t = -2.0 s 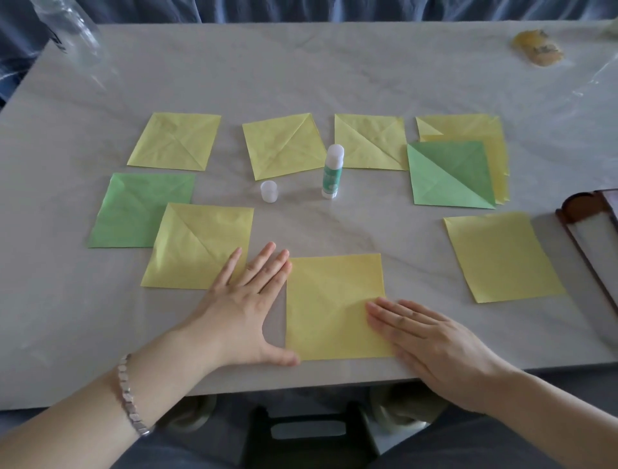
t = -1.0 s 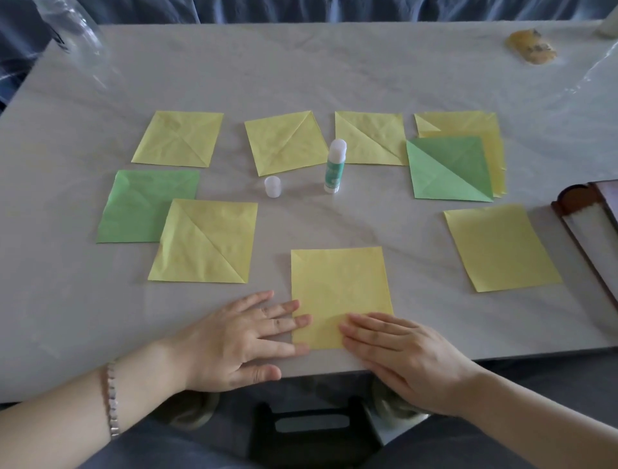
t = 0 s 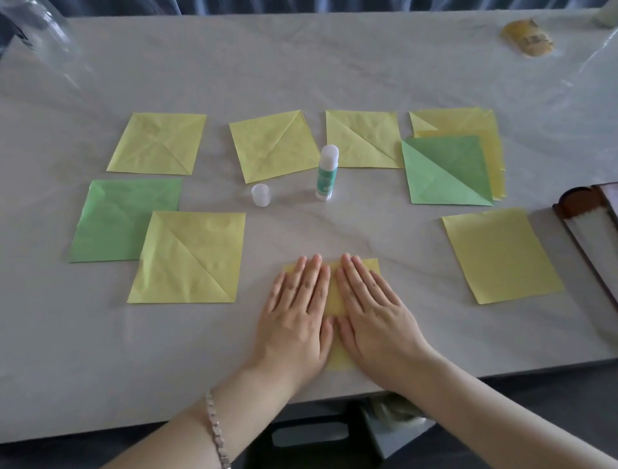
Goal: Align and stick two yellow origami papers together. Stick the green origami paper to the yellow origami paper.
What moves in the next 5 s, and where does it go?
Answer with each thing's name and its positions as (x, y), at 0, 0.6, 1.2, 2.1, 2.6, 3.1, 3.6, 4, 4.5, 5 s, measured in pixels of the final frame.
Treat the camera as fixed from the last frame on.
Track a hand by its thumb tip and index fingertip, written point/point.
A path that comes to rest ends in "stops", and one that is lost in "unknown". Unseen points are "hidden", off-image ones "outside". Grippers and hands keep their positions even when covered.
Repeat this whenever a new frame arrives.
yellow origami paper: (334, 312) (339, 316) (471, 253) (510, 263) stops
green origami paper: (446, 170) (446, 170) (446, 170) (460, 151) (284, 190) (241, 248) (274, 220) (396, 190) (394, 259) (353, 268)
green origami paper: (125, 219) (125, 219) (125, 219) (125, 219) (125, 219) (143, 217) (53, 136) (297, 249) (335, 276) hidden
left hand: (327, 312)/(319, 272) (334, 295)/(304, 265) (422, 226)/(426, 218) (317, 220)/(328, 221) (169, 215)/(163, 193) (110, 223)/(73, 208) outside (242, 223)/(239, 222) (289, 291)/(295, 263) (296, 289)/(306, 262)
right hand: (340, 297)/(345, 270) (338, 288)/(346, 233) (485, 218)/(493, 198) (485, 159)/(483, 167) (307, 188)/(305, 195) (255, 247)/(250, 247) (292, 227)/(282, 219) (402, 203)/(410, 190) (409, 267)/(417, 248) (367, 279)/(381, 252)

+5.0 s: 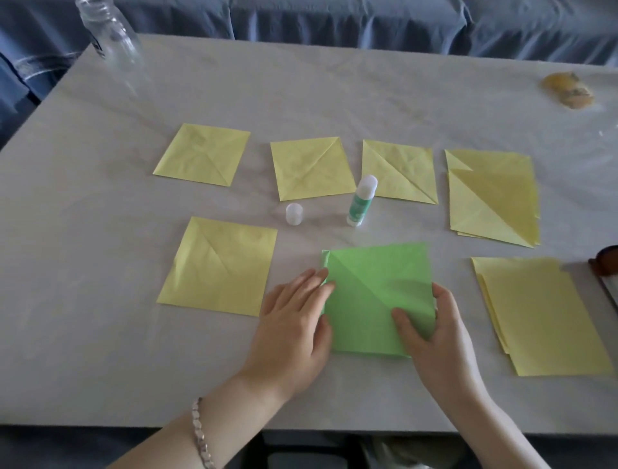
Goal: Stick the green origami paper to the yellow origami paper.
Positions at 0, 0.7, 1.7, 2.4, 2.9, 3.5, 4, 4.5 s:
green origami paper: (379, 299) (373, 299) (370, 300) (377, 303) (378, 302) (371, 300) (379, 314) (379, 314)
left hand: (321, 313)/(332, 285) (347, 325)/(328, 294) (342, 323)/(325, 289) (343, 323)/(323, 288) (354, 332)/(322, 291) (355, 334)/(325, 290) (349, 334)/(325, 301) (346, 333)/(327, 292)
right hand: (392, 311)/(410, 286) (384, 308)/(410, 276) (394, 291)/(400, 271) (410, 312)/(409, 301) (410, 315)/(405, 300) (411, 317)/(405, 303) (363, 314)/(356, 280) (406, 329)/(397, 290)

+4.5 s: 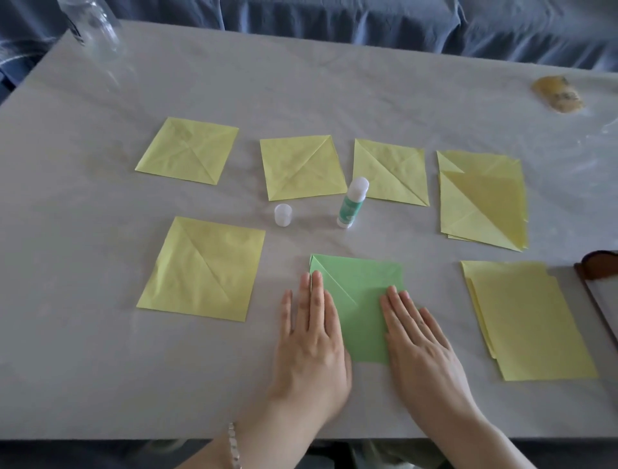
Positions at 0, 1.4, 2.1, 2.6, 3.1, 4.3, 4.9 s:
left hand: (333, 339)/(315, 296) (383, 346)/(357, 300) (361, 364)/(337, 305) (377, 368)/(332, 301) (376, 363)/(324, 300) (369, 336)/(370, 302) (326, 336)/(312, 294)
right hand: (394, 335)/(386, 294) (365, 267)/(368, 255) (358, 334)/(346, 311) (374, 360)/(360, 333) (371, 350)/(357, 328) (399, 315)/(391, 292) (399, 316)/(393, 292)

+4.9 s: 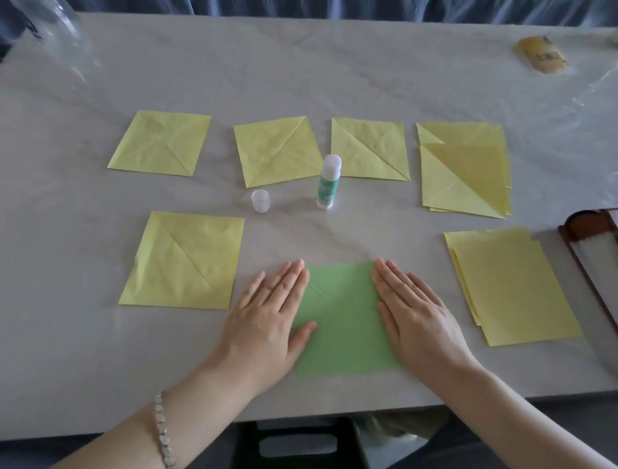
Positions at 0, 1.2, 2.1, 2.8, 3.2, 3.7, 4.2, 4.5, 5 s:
green origami paper: (344, 318) (344, 318) (344, 318) (344, 318) (344, 318) (348, 318) (371, 293) (503, 262) (515, 285)
left hand: (311, 316)/(297, 277) (313, 345)/(285, 278) (305, 373)/(290, 263) (309, 373)/(294, 261) (309, 375)/(297, 258) (344, 302)/(333, 247) (354, 261)/(350, 259) (402, 242)/(406, 235) (392, 241)/(400, 238)
right hand: (383, 291)/(377, 268) (322, 288)/(313, 272) (335, 348)/(315, 320) (385, 347)/(361, 317) (390, 327)/(375, 301) (388, 301)/(398, 264) (403, 264)/(399, 271) (566, 246)/(545, 242) (484, 185)/(517, 174)

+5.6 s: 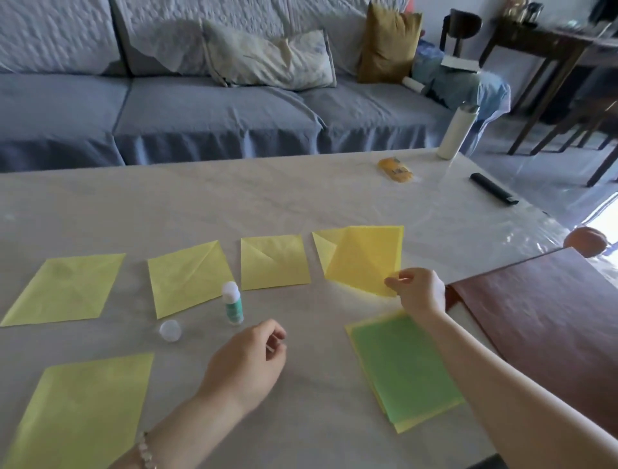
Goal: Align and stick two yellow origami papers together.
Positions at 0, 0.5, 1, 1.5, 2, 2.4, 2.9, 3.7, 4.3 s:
yellow origami paper: (367, 259) (340, 213) (127, 366) (238, 352) (283, 398) (278, 396) (260, 413) (255, 419) (255, 419)
yellow origami paper: (79, 416) (79, 416) (85, 419) (193, 429) (241, 446) (249, 433) hidden hidden hidden
left hand: (284, 339)/(288, 338) (194, 326)/(203, 322) (55, 417)/(11, 398) (167, 426)/(159, 418) (216, 454)/(198, 395) outside/(212, 433) outside/(211, 388) outside/(210, 419) outside/(208, 422)
right hand: (387, 279)/(392, 278) (379, 232)/(371, 229) (182, 356)/(166, 367) (276, 365)/(267, 367) (320, 406)/(313, 409) (318, 405)/(310, 409) (303, 419)/(295, 420) (295, 425)/(289, 415) (294, 426)/(292, 407)

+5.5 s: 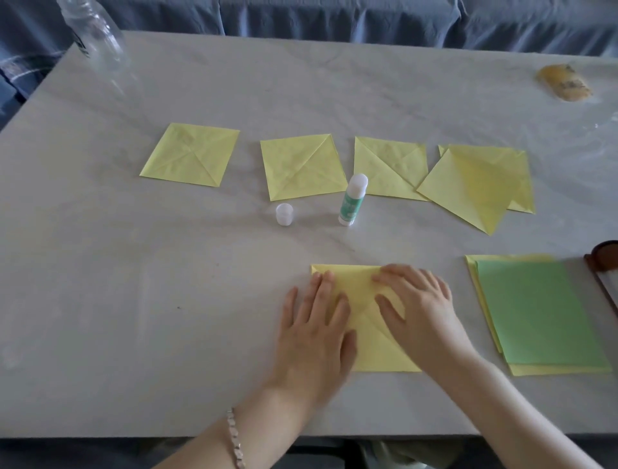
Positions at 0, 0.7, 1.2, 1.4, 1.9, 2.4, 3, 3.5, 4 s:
left hand: (347, 331)/(336, 306) (351, 333)/(337, 296) (355, 330)/(339, 289) (354, 329)/(341, 283) (349, 322)/(339, 285) (344, 318)/(336, 279) (366, 308)/(363, 280) (358, 329)/(336, 286) (364, 357)/(336, 287)
right hand: (377, 294)/(370, 279) (372, 270)/(371, 271) (374, 300)/(372, 282) (372, 310)/(374, 285) (371, 299)/(366, 280) (381, 296)/(377, 282) (399, 296)/(392, 282) (390, 301)/(382, 285) (387, 376)/(362, 350)

